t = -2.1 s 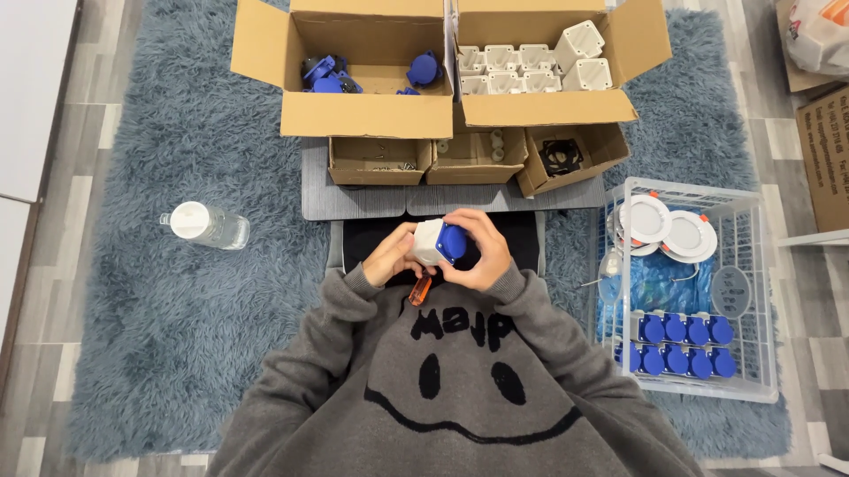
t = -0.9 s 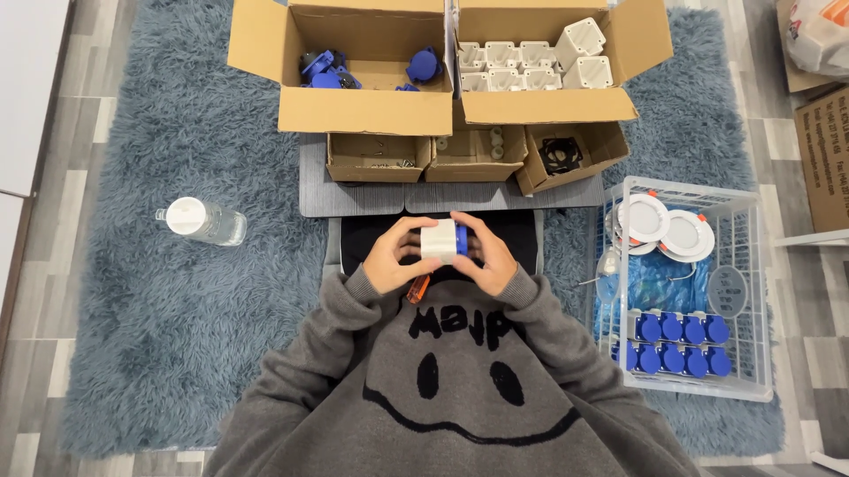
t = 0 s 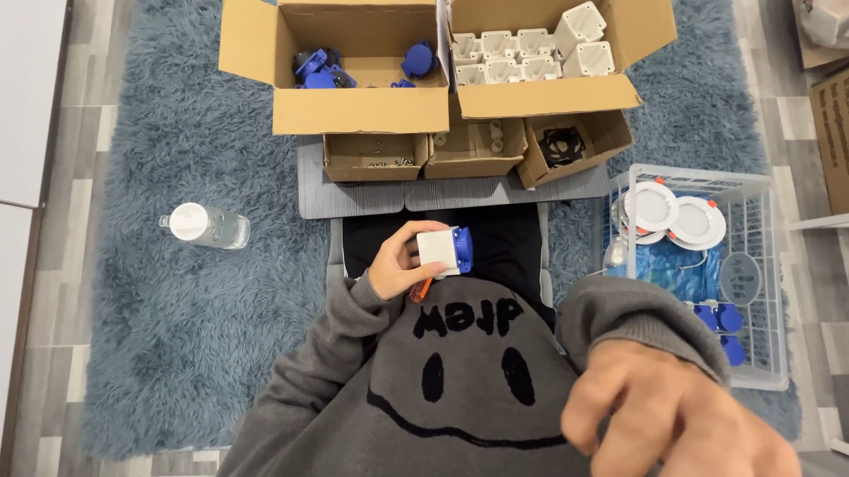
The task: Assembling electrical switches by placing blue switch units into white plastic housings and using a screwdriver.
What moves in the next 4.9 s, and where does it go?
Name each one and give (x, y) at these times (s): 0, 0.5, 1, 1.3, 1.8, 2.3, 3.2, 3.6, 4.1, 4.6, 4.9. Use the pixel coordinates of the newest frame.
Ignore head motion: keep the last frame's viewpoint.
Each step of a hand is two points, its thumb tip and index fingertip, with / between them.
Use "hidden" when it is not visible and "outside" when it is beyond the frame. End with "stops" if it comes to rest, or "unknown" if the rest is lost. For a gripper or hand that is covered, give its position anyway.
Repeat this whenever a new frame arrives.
assembled white switch with blue cap: (444, 252) (445, 253) (449, 254) (449, 254) (450, 258) (451, 258) (451, 248) (449, 245) (461, 247) (464, 249) (458, 253)
left hand: (440, 271)/(440, 231) (441, 272)/(441, 233) (445, 273)/(445, 233) (445, 272)/(446, 234) (446, 277)/(446, 238) (447, 276)/(447, 237) (449, 273)/(446, 237) (450, 265)/(446, 247) (466, 281)/(456, 215) (461, 265)/(457, 220) (440, 244)/(452, 221)
right hand: outside outside (745, 466)/outside (730, 452)/(669, 468) (741, 424)/(676, 464) (740, 448)/outside (703, 444)/(630, 436) (497, 227)/(494, 206) (466, 261)/(470, 219) (472, 263)/(477, 215) (466, 276)/(468, 232)

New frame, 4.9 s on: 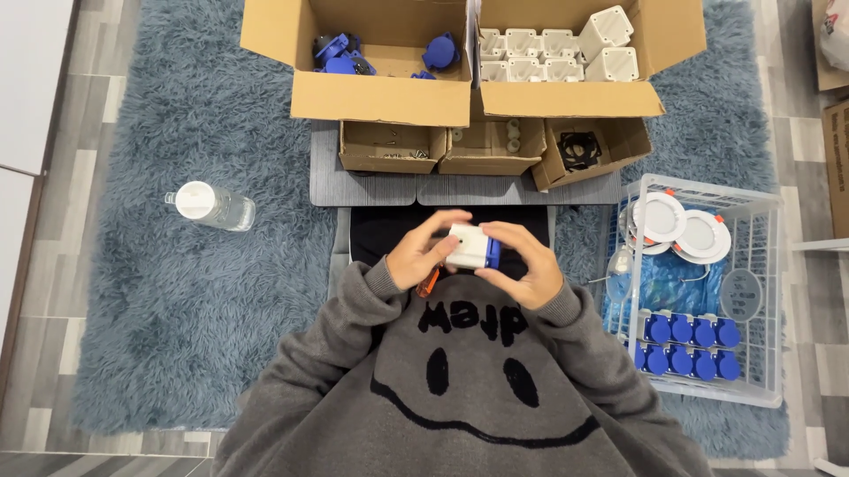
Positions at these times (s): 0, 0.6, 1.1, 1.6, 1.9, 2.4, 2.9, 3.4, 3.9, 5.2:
assembled white switch with blue cap: (472, 248) (479, 257) (481, 259) (485, 256) (488, 256) (688, 270) (640, 314) (640, 314) (638, 315) hidden
left hand: (454, 236)/(467, 215) (474, 284)/(477, 232) (469, 266)/(473, 234) (478, 274)/(478, 223) (479, 285)/(477, 228) (471, 272)/(480, 237) (479, 274)/(485, 249) (477, 271)/(482, 247) (473, 256)/(477, 233) (359, 52)/(339, 19)
right hand: (478, 271)/(485, 227) (483, 263)/(488, 225) (477, 283)/(490, 229) (481, 283)/(494, 229) (495, 271)/(499, 236) (680, 277)/(701, 258) (621, 315)/(632, 300) (620, 315)/(633, 302) (617, 309)/(630, 307) (584, 257)/(612, 238)

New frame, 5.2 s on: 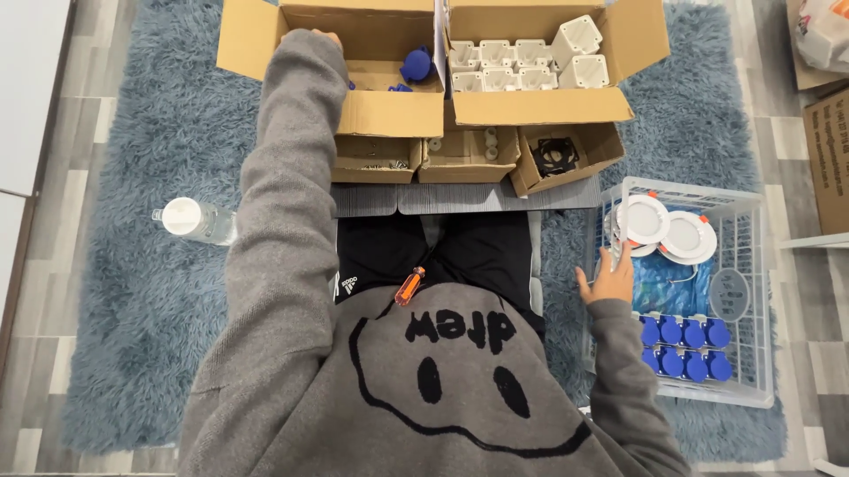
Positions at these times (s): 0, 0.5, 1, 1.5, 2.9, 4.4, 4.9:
blue switch unit: hidden hidden (371, 67) (377, 49) (425, 211) (432, 209) (432, 207)
left hand: (343, 76)/(323, 46) (347, 69)/(332, 47) (365, 80)/(371, 60) (375, 62)/(374, 23) (448, 225)/(418, 211) stops
right hand: (576, 267)/(602, 247) (578, 265)/(603, 246) (576, 264)/(601, 244) (578, 259)/(605, 241) (534, 157)/(555, 159) (572, 152)/(567, 140) (575, 144)/(574, 142)

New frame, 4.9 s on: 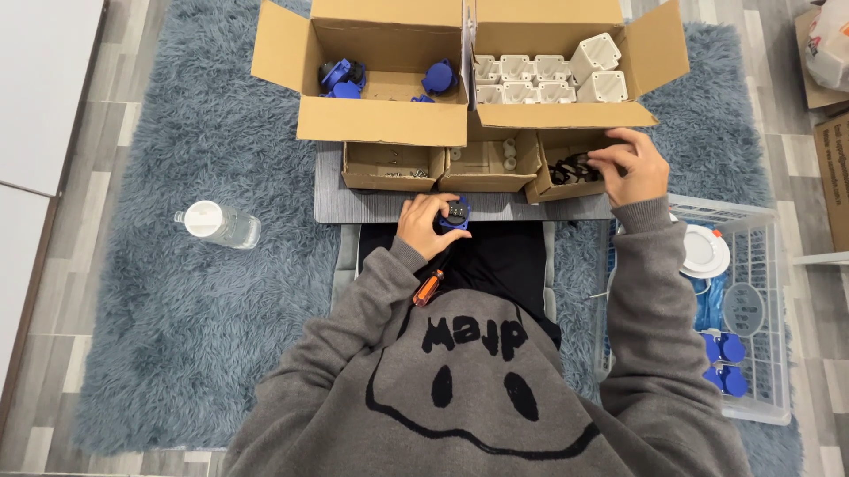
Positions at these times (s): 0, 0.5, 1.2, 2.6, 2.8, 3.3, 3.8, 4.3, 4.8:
black rubber gasket: (578, 164) (605, 168) (484, 223) (462, 215) (460, 214) (463, 214) (462, 216) (460, 225) (456, 229)
left hand: (469, 232)/(444, 217) (463, 227)/(447, 217) (472, 239)/(474, 230) (448, 224)/(452, 224) (447, 223)/(451, 224) (450, 221)/(454, 224) (454, 228)/(451, 231) (461, 242)/(445, 209) (455, 246)/(446, 209)
right hand: (594, 154)/(593, 152) (616, 149)/(621, 143) (498, 224)/(497, 222) (471, 220)/(470, 219) (470, 219)/(470, 219) (471, 220)/(472, 222) (472, 226)/(472, 228) (471, 232)/(470, 233) (498, 234)/(491, 231)

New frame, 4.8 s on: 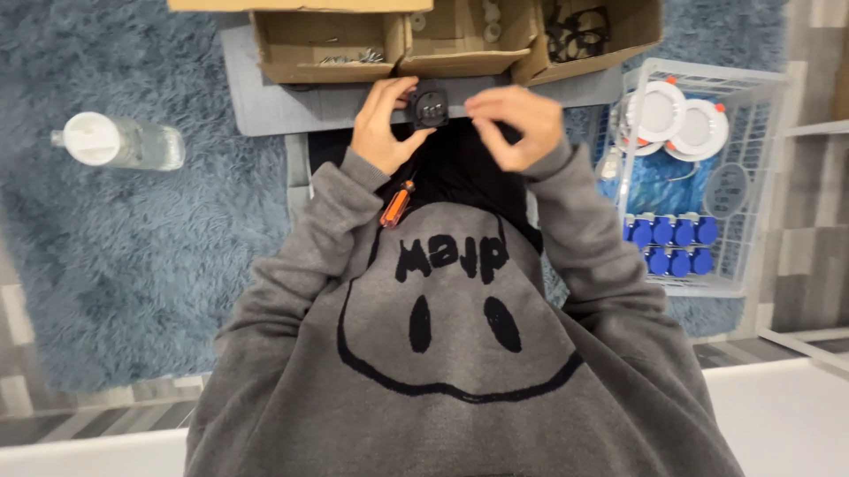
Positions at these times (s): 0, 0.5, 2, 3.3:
blue switch unit: (428, 109) (424, 103) (439, 145) (447, 141)
white plastic housing: hidden outside (455, 155) (463, 142)
left hand: (428, 130)/(413, 81) (424, 122)/(418, 75) (450, 177)/(443, 124) (451, 164)/(451, 113)
right hand: (485, 119)/(476, 116) outside (436, 173)/(455, 111) (442, 161)/(471, 101)

